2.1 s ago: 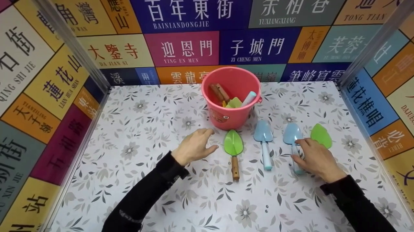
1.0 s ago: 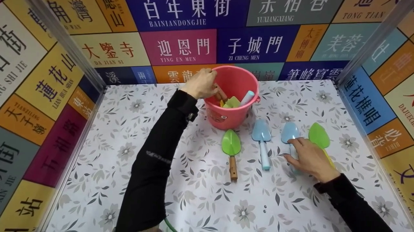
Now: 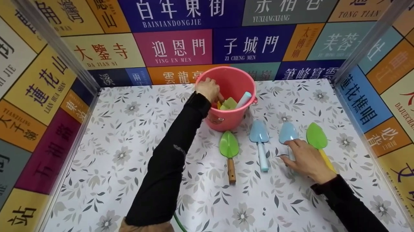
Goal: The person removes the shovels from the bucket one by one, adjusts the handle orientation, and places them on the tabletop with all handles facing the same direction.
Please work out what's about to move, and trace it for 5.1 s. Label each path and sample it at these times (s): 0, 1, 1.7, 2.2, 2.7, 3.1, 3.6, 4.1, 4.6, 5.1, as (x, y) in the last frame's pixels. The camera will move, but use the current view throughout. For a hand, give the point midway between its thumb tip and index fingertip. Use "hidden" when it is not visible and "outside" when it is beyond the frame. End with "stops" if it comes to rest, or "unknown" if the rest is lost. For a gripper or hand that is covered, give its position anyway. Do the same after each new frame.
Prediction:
yellow shovel with wooden handle: (219, 103) (218, 105) (218, 105) (218, 105) (220, 103) (213, 100) (204, 92) (185, 97) (175, 113) (177, 120)
left hand: (219, 94) (221, 99) (221, 100) (221, 100) (224, 91) (218, 84) (198, 80) (170, 92) (164, 118) (169, 127)
right hand: (286, 147) (288, 148) (289, 148) (291, 148) (290, 147) (290, 147) (295, 146) (295, 144) (293, 139) (289, 135)

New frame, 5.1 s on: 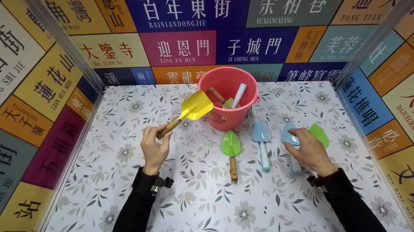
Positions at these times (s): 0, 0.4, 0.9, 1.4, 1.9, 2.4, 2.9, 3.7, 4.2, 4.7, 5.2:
yellow shovel with wooden handle: (181, 117) (175, 125) (181, 141) (193, 149) (198, 148) (200, 149) (200, 151) stops
left hand: (173, 125) (169, 136) (178, 150) (190, 155) (197, 154) (202, 156) (205, 163) (204, 158) (199, 140) (207, 103) (221, 81)
right hand: (291, 135) (290, 138) (289, 142) (291, 143) (290, 143) (290, 143) (290, 143) (289, 144) (288, 146) (287, 147) (286, 149)

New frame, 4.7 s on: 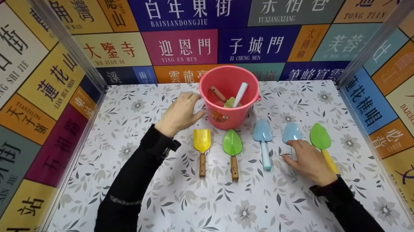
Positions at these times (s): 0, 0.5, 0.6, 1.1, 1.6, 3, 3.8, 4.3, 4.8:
pale green shovel with wooden handle: (226, 101) (226, 101) (226, 101) (226, 101) (227, 102) (226, 104) (226, 103) (222, 99) (216, 92)
left hand: (208, 102) (222, 79) (223, 82) (227, 94) (226, 95) (224, 98) (225, 97) (224, 88) (218, 80)

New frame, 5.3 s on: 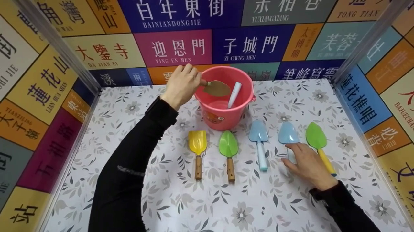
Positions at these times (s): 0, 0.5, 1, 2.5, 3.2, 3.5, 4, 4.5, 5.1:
pale green shovel with wooden handle: (207, 84) (201, 88) (179, 95) (160, 152) (164, 155) (164, 156) (164, 156) (163, 156) (165, 151)
left hand: (200, 76) (186, 84) (168, 104) (162, 166) (165, 168) (165, 168) (166, 168) (166, 168) (164, 159)
right hand: (287, 149) (287, 149) (285, 148) (257, 155) stops

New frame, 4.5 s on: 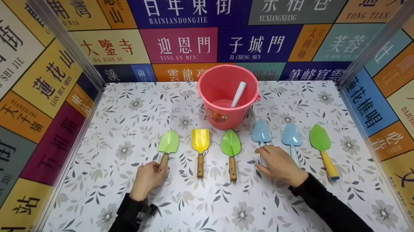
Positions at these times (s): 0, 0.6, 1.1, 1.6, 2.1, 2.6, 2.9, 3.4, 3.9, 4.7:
light blue plastic shovel: (238, 95) (238, 95) (238, 95) (238, 95) (238, 95) (238, 95) (238, 95) (238, 95) (239, 93) (241, 87)
left hand: (168, 165) (166, 156) (173, 124) (200, 83) (223, 66) (237, 69) (237, 75) (243, 77) (244, 82) (244, 90)
right hand: (259, 155) (260, 155) (265, 157) (268, 162) (269, 165) (273, 166) stops

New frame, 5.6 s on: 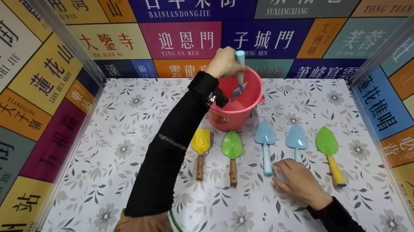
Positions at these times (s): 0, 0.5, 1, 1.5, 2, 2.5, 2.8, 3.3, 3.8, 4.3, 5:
light blue plastic shovel: (241, 77) (222, 78) (199, 108) (193, 128) (215, 144) (232, 153) (234, 155) (236, 152) (238, 144) (232, 145) (232, 147)
left hand: (247, 66) (228, 73) (204, 110) (196, 136) (215, 161) (230, 172) (231, 175) (230, 165) (222, 142) (231, 149) (229, 148)
right hand: (277, 169) (279, 168) (277, 165) (278, 157) (262, 137) (250, 127) (249, 131) (254, 128) (259, 126) (253, 128) (252, 130)

